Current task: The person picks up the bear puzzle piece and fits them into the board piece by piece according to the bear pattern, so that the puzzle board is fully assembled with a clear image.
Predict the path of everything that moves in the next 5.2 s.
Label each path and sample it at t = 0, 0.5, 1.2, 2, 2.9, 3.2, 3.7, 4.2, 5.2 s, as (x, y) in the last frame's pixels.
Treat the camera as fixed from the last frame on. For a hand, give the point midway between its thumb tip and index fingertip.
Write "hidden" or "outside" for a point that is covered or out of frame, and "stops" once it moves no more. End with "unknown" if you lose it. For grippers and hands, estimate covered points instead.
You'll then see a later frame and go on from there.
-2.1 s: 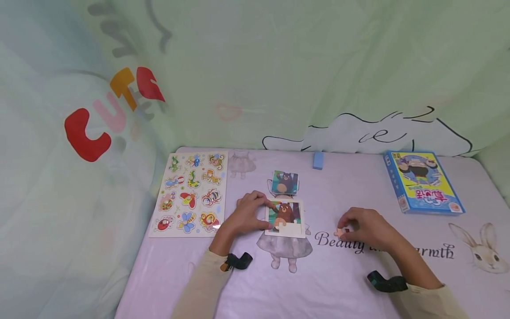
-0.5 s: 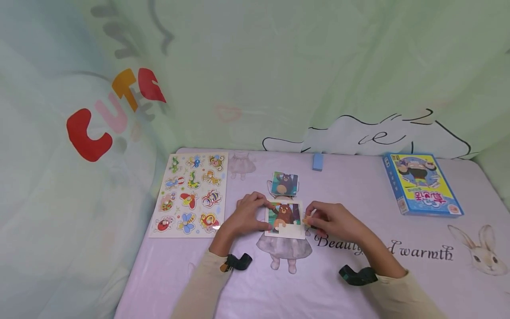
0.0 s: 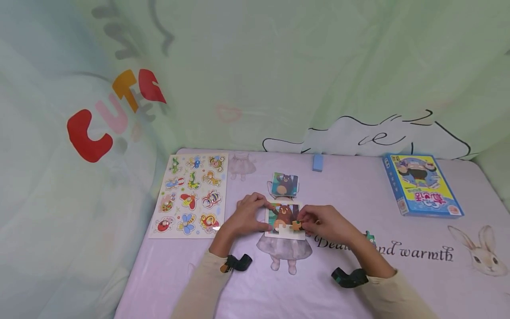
brown and orange bear puzzle piece: (296, 226) (291, 227) (285, 228) stops
right hand: (312, 222) (307, 224) (302, 226) stops

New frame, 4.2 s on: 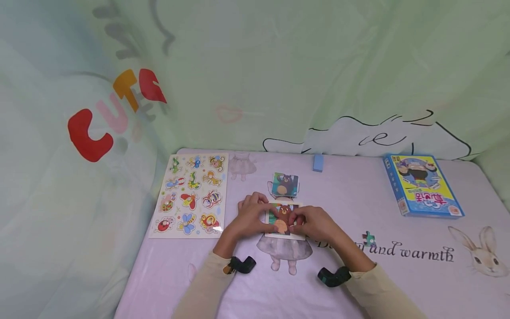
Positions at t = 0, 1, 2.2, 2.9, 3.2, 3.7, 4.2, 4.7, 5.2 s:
right hand: (302, 227) (301, 226) (301, 226) (339, 217) (359, 220) (373, 229) (378, 234) stops

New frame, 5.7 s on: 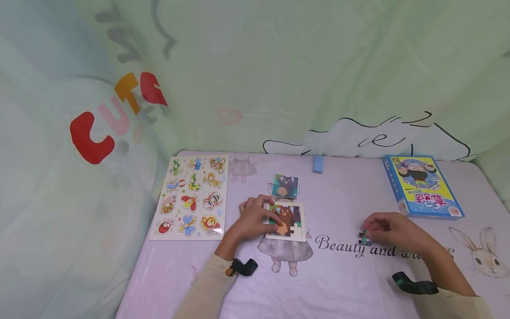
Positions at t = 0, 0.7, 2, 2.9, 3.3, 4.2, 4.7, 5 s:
teal corner puzzle piece: (365, 237) (335, 231) (299, 229) stops
left hand: (291, 226) (291, 225) (291, 225) (292, 224) (303, 230) stops
right hand: (373, 232) (345, 225) (311, 224) stops

